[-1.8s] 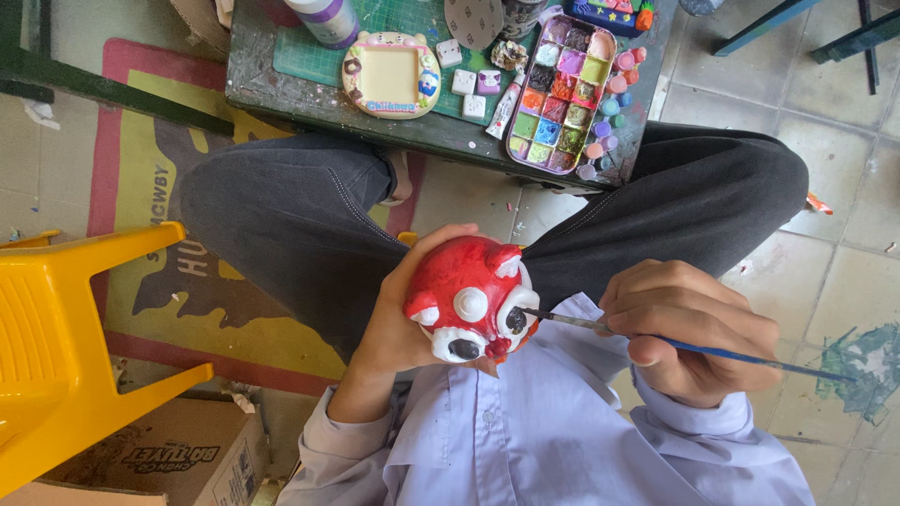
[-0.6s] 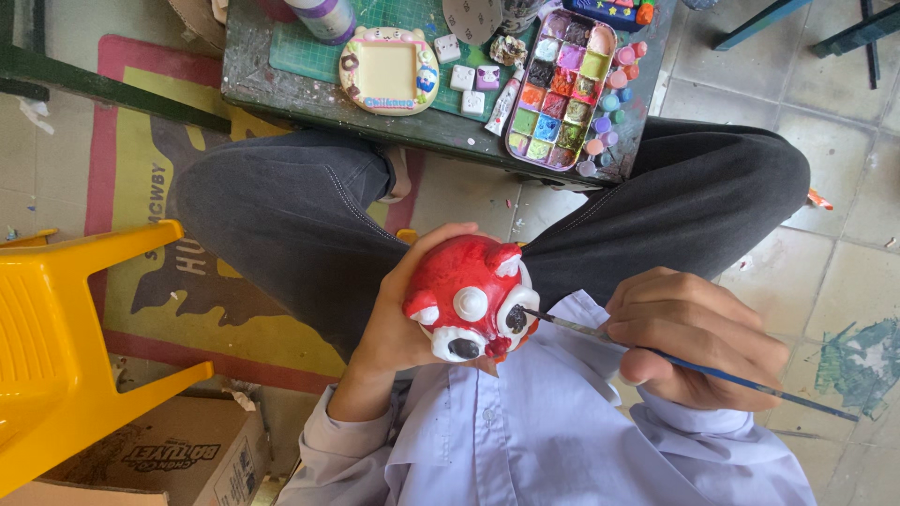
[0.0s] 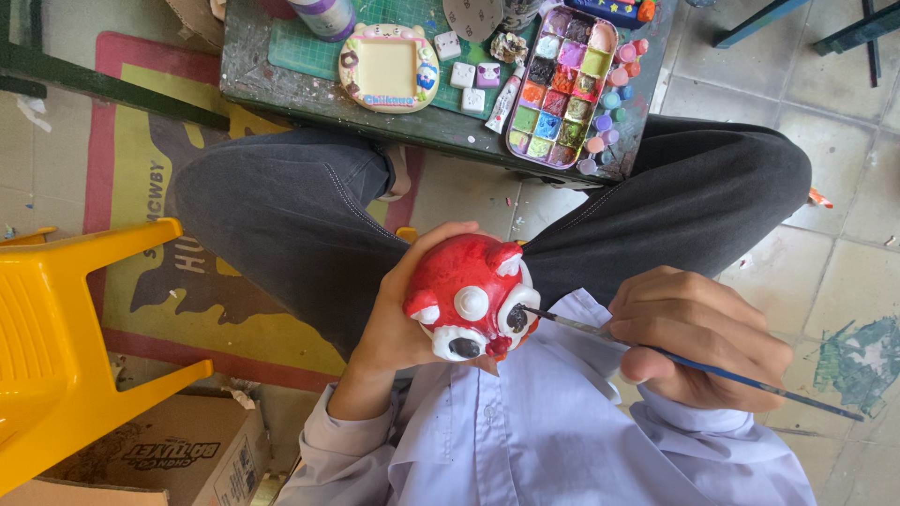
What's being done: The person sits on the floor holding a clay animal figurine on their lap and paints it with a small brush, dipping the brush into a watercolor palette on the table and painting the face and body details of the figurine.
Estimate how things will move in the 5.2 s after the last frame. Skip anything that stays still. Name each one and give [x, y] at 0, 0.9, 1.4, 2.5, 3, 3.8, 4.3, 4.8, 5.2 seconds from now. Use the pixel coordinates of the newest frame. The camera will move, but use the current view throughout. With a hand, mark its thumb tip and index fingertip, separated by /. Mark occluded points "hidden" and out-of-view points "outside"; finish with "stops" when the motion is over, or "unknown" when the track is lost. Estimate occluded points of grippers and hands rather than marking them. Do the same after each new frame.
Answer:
right hand: [632, 371]/[631, 316] [623, 372]/[631, 319] [613, 373]/[632, 322] [611, 375]/[632, 321] [601, 378]/[629, 324] [595, 383]/[627, 328] [596, 377]/[628, 325] [607, 358]/[638, 309] [613, 350]/[639, 311]

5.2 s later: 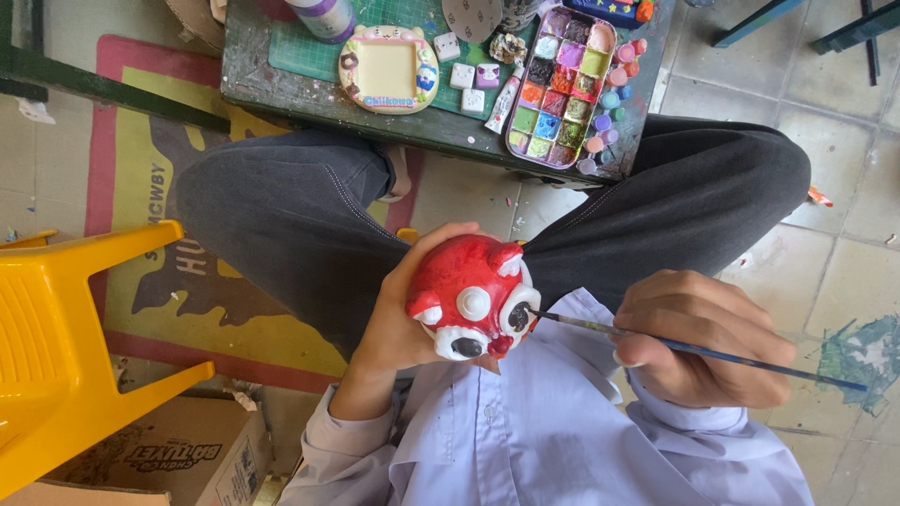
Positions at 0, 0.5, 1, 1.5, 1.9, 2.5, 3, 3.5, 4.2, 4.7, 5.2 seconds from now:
red and white clay animal figurine: [474, 298] [472, 298] [472, 299] [470, 297] [468, 294] [467, 297] [468, 298] [464, 289] [463, 264] stops
thin blue paintbrush: [695, 349] [694, 345] [694, 335] [727, 364] [664, 404] [626, 409] [626, 411] [682, 409] [597, 354] [620, 358] [621, 354]
left hand: [497, 370]/[472, 229] [496, 367]/[470, 228] [492, 371]/[469, 228] [478, 371]/[461, 230] [467, 359]/[467, 226] [467, 353]/[464, 227] [460, 354]/[463, 226] [458, 344]/[452, 218] [479, 324]/[442, 197] stops
right hand: [613, 347]/[640, 309] [612, 339]/[640, 311] [625, 310]/[639, 305] [751, 410]/[723, 349] [617, 434]/[612, 350] [576, 435]/[593, 356] [569, 434]/[589, 354] [657, 442]/[631, 358] [558, 355]/[569, 312] [578, 357]/[581, 319] [576, 347]/[580, 310]

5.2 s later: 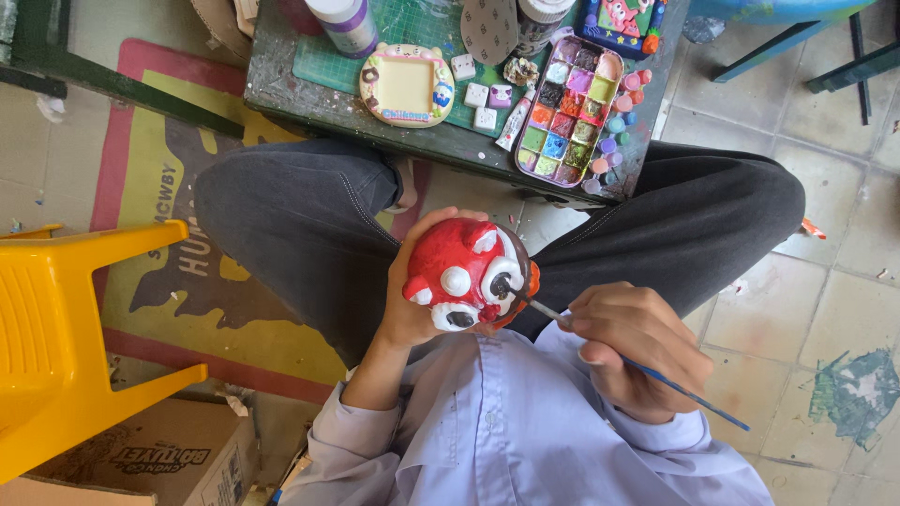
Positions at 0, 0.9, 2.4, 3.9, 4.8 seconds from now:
red and white clay animal figurine: [470, 275] [470, 275] [462, 251] [452, 264] [465, 282]
thin blue paintbrush: [627, 360] [664, 371] hidden [697, 257] [610, 248]
left hand: [489, 335]/[454, 212] [490, 333]/[453, 214] [485, 305]/[438, 194] [423, 282]/[464, 185] [454, 313]/[479, 201]
right hand: [584, 350]/[588, 317] [619, 357]/[604, 319] [538, 365]/[540, 376] [648, 280]/[632, 226] [547, 255]/[550, 249]

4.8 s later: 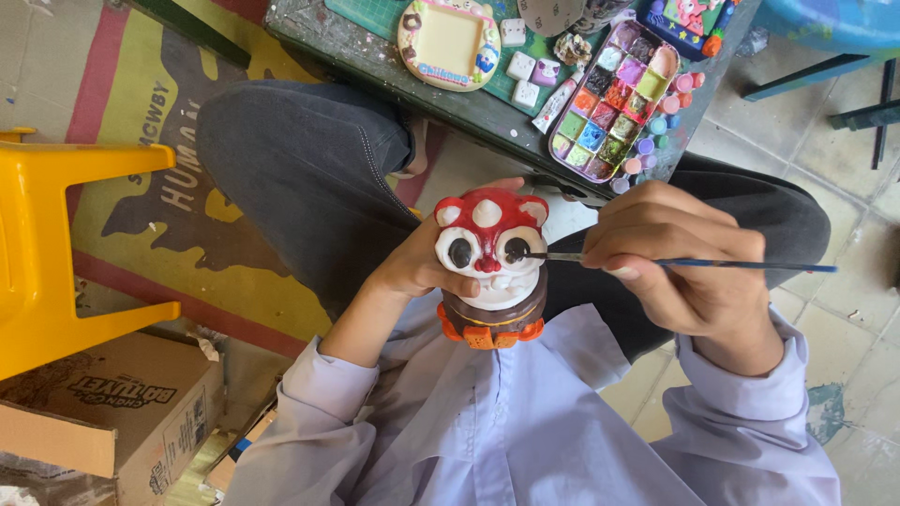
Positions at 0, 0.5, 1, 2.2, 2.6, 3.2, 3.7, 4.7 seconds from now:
red and white clay animal figurine: [491, 267] [492, 263] [496, 261] [501, 264] [501, 264] [503, 265] [503, 265] [491, 247]
thin blue paintbrush: [681, 261] [693, 270] [696, 315] [692, 310] [694, 309] [697, 317] [693, 330] [813, 162]
left hand: [479, 299]/[515, 182] [487, 299]/[513, 178] [498, 311]/[509, 179] [503, 317]/[515, 182] [502, 319]/[515, 181] [502, 319]/[517, 181] [504, 319]/[517, 181] [490, 278]/[501, 167]
right hand: [609, 257]/[607, 250] [629, 260]/[628, 250] [616, 309]/[620, 280] [608, 301]/[616, 276] [607, 298]/[618, 276] [610, 305]/[618, 283] [605, 320]/[616, 290] [787, 127]/[751, 146]

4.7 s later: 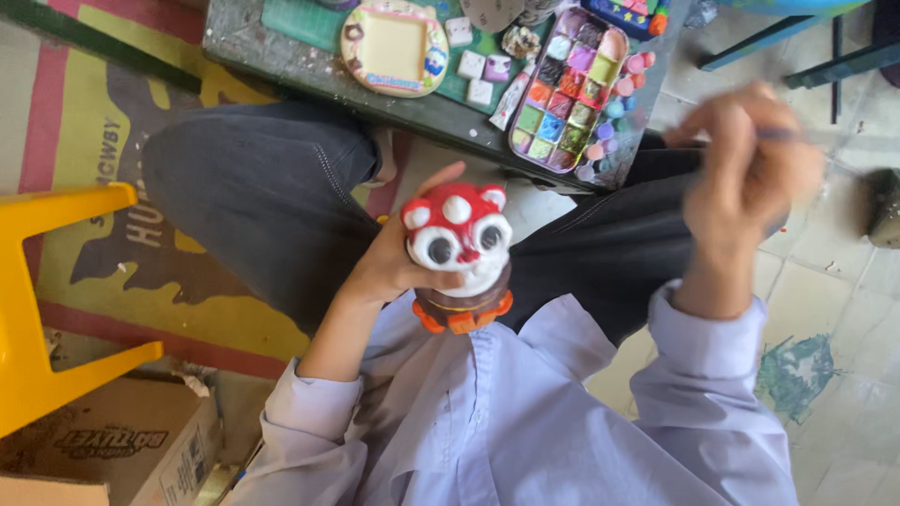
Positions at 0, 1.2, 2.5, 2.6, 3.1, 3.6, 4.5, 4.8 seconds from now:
red and white clay animal figurine: [458, 254] [455, 211] [467, 296] [469, 297] [478, 298] stops
thin blue paintbrush: [759, 135] [609, 64] [695, 316] [698, 319] [704, 341] [702, 334] [709, 351] [699, 352]
left hand: [459, 287]/[459, 171] [426, 206]/[470, 172] [466, 319]/[491, 229] [468, 323]/[487, 230] [484, 340]/[482, 222] stops
right hand: [730, 103]/[699, 125] [587, 51]/[593, 44] [692, 333]/[652, 302] [681, 336]/[646, 303] [699, 360]/[663, 322] [686, 352]/[649, 312] [700, 372]/[657, 328] [681, 369]/[645, 327]

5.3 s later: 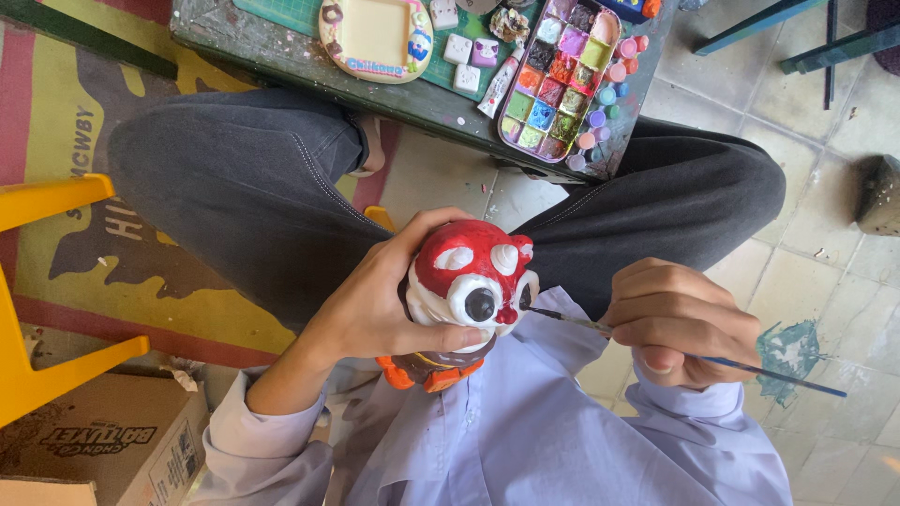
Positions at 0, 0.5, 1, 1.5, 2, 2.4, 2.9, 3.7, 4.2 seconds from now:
thin blue paintbrush: [686, 351] [686, 349] [688, 346] [684, 363] [678, 359] [677, 360] [691, 370] [666, 332] [664, 310]
left hand: [473, 341]/[471, 219] [472, 340]/[470, 220] [474, 343]/[471, 221] [474, 340]/[470, 220] [473, 340]/[471, 220] [473, 340]/[470, 221] [472, 341]/[469, 223] [441, 303]/[480, 236] [443, 304]/[482, 239]
right hand: [661, 364]/[626, 325] [659, 361]/[625, 323] [660, 360]/[630, 318] [662, 382]/[626, 333] [653, 375]/[620, 333] [648, 374]/[618, 334] [662, 378]/[628, 330] [644, 346]/[611, 307] [640, 319]/[608, 289]

